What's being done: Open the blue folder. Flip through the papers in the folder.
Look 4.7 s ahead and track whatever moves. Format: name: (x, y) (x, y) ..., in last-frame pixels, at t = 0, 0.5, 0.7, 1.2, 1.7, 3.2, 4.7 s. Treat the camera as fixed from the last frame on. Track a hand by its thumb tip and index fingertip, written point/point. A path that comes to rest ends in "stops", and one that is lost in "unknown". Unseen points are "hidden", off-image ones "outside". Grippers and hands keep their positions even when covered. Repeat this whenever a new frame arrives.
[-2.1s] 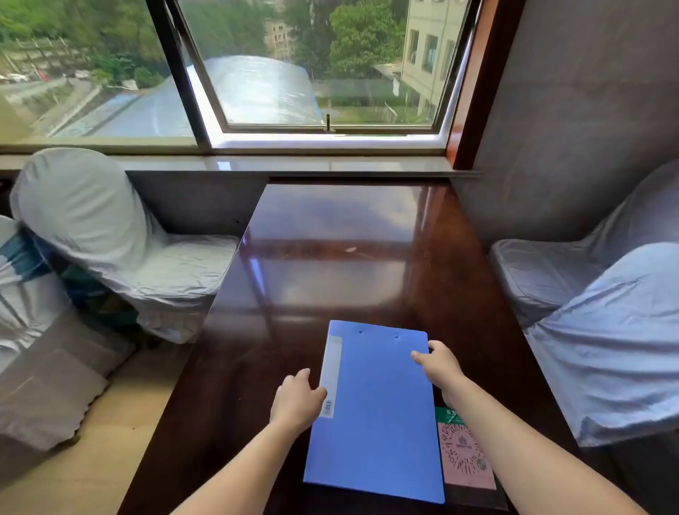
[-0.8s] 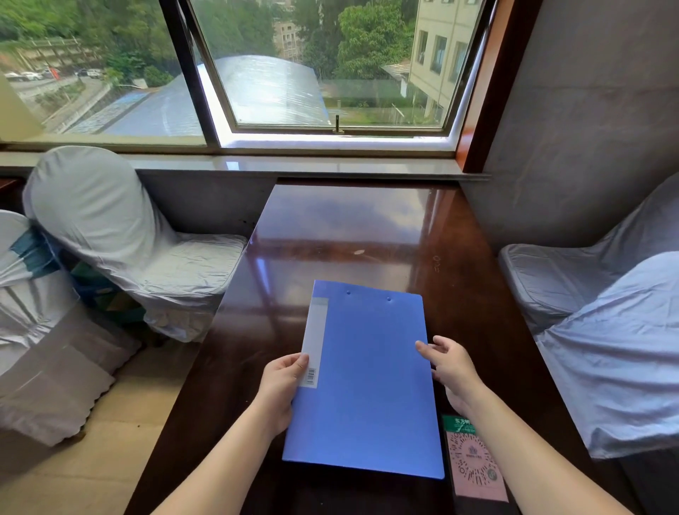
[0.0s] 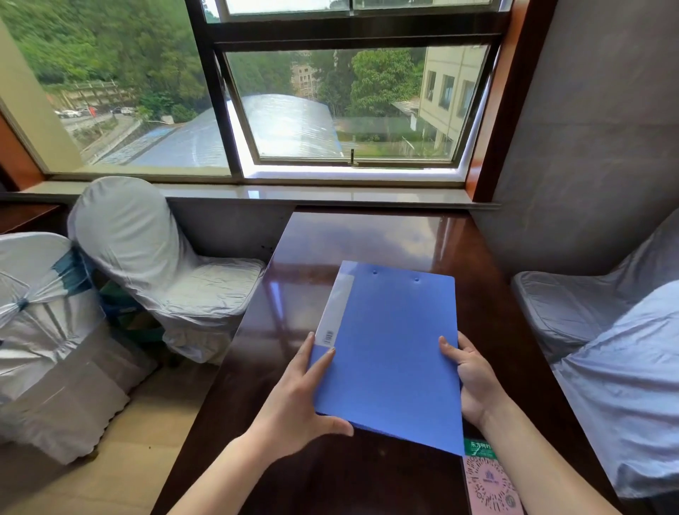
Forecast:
blue plastic folder: (390, 350) (384, 346) (372, 343) (315, 328) (311, 320) (304, 302) (295, 300)
clipped drink menu pages: hidden (386, 400) (378, 350) (390, 331) (394, 314) (375, 285) (327, 288)
left hand: (355, 428)/(330, 342) (328, 383)/(317, 346) (295, 359)/(308, 340) (297, 367)/(295, 341) (309, 391)/(317, 381) (314, 369)/(329, 368) (313, 372)/(305, 330)
right hand: (439, 338)/(428, 329) (438, 318)/(401, 325) (419, 343)/(417, 326) (433, 329)/(428, 309) (436, 299)/(426, 294) (364, 360)/(385, 317) (395, 353)/(415, 314)

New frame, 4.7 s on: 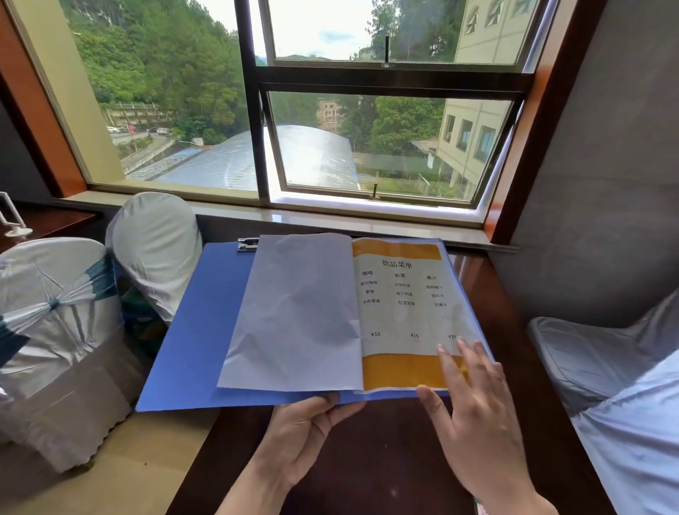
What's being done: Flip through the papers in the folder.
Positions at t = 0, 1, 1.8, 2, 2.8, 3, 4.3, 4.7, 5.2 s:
blue plastic folder: (327, 324) (335, 325) (330, 321) (332, 319) (337, 321) (341, 324) (330, 326) (326, 325) (331, 329)
clipped drink menu pages: (359, 315) (365, 315) (359, 313) (363, 311) (373, 315) (377, 317) (368, 319) stops
left hand: (340, 397)/(333, 354) (343, 397)/(337, 358) (341, 392)/(337, 354) (344, 389)/(337, 349) (353, 396)/(348, 356) (358, 401)/(350, 357) (346, 398)/(338, 357) (342, 399)/(332, 357) (344, 406)/(333, 363)
right hand: (423, 385)/(441, 349) (402, 367)/(423, 334) (408, 389)/(430, 325) (416, 376)/(452, 336) (417, 364)/(443, 331) (399, 355)/(434, 326) (448, 332)/(436, 331) (460, 341)/(438, 342) (461, 332)/(469, 312)

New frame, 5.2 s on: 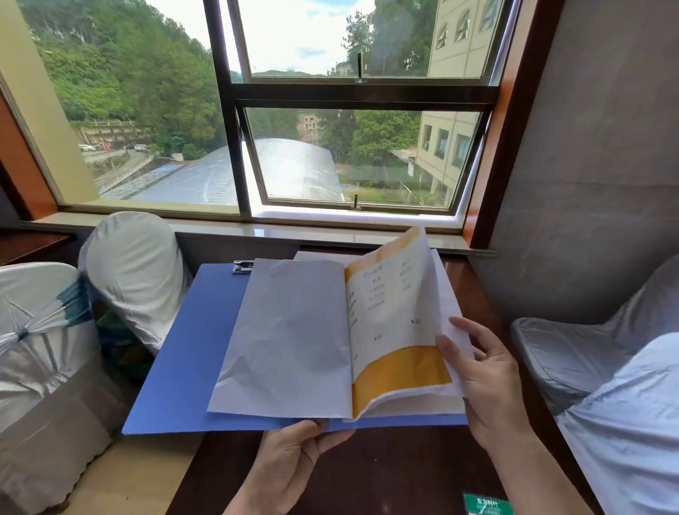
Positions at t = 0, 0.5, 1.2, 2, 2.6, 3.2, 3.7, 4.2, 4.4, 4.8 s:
blue plastic folder: (313, 345) (328, 357) (335, 354) (324, 352) (319, 347) (322, 352) (326, 364) (332, 373) (337, 375) (353, 377)
clipped drink menu pages: (350, 336) (347, 340) (364, 347) (345, 345) (343, 345) (343, 348) (344, 369) (340, 376) (340, 378) (353, 379)
left hand: (328, 423)/(316, 379) (343, 433)/(338, 389) (353, 428)/(339, 372) (319, 430)/(311, 383) (313, 433)/(306, 383) (299, 416)/(286, 372) (304, 426)/(297, 385) (291, 413)/(301, 376) (259, 401)/(294, 371) (280, 410)/(294, 399)
right hand: (439, 341)/(447, 320) (357, 329)/(350, 329) (319, 347)/(320, 321) (438, 343)/(459, 324) (440, 344)/(442, 333) (442, 350)/(443, 339) (444, 357)/(437, 348) (441, 358)/(425, 356) (439, 361)/(421, 361) (438, 360)/(417, 357)

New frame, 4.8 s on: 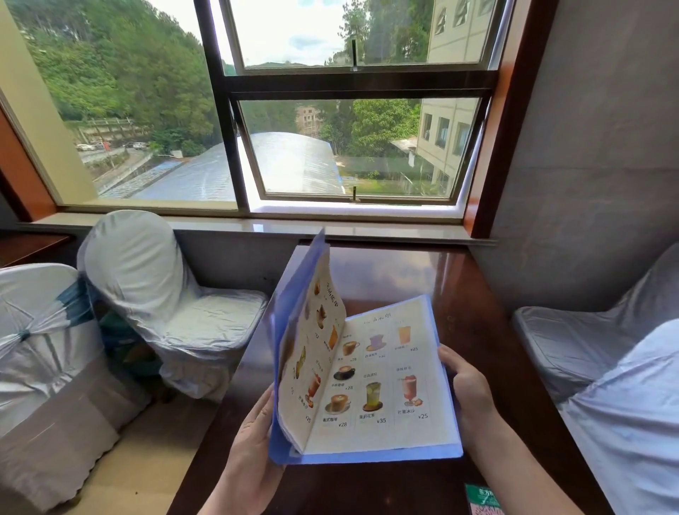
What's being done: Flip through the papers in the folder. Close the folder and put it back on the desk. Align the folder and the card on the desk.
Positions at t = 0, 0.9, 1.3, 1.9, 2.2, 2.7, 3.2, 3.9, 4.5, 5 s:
blue plastic folder: (350, 372) (372, 389) (376, 406) (382, 438) (380, 440) (374, 441) (374, 437) (390, 464) (402, 477) (402, 477)
pink and green QR code card: (484, 502) (484, 502) (484, 502) (484, 502) (484, 502) (484, 502) (521, 509) outside outside outside
left hand: (277, 406)/(291, 395) (306, 429)/(300, 393) (318, 443)/(313, 408) (347, 467)/(336, 445) (346, 469)/(334, 444) (345, 481)/(345, 447) (373, 508)/(371, 460) outside/(389, 492) outside/(399, 504) outside/(400, 504)
right hand: (436, 353)/(414, 350) (422, 363)/(410, 361) (421, 394)/(413, 382) (421, 429)/(420, 429) (428, 444)/(424, 441) (487, 481)/(481, 458) outside/(499, 514) outside outside outside

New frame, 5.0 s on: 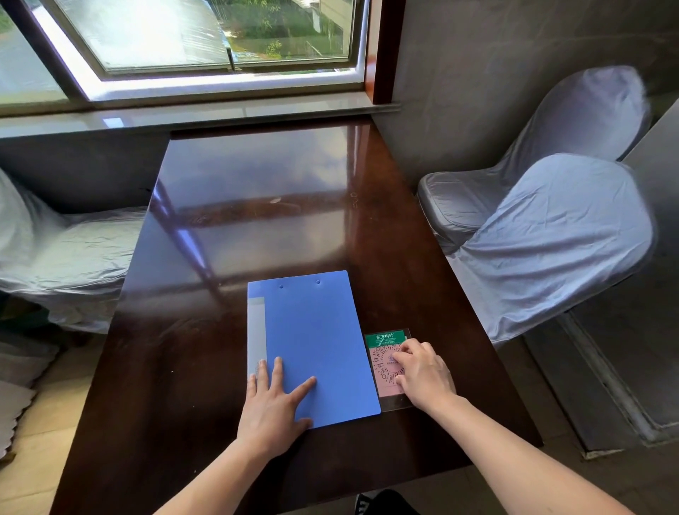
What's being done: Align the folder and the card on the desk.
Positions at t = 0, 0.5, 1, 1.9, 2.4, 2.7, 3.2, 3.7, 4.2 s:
left hand: (314, 414)/(311, 369) (314, 414)/(313, 369) (313, 413)/(315, 370) (313, 413)/(315, 368) (316, 411)/(313, 370) (312, 413)/(307, 371) (306, 414)/(300, 370) (307, 416)/(301, 372) (300, 403)/(291, 363)

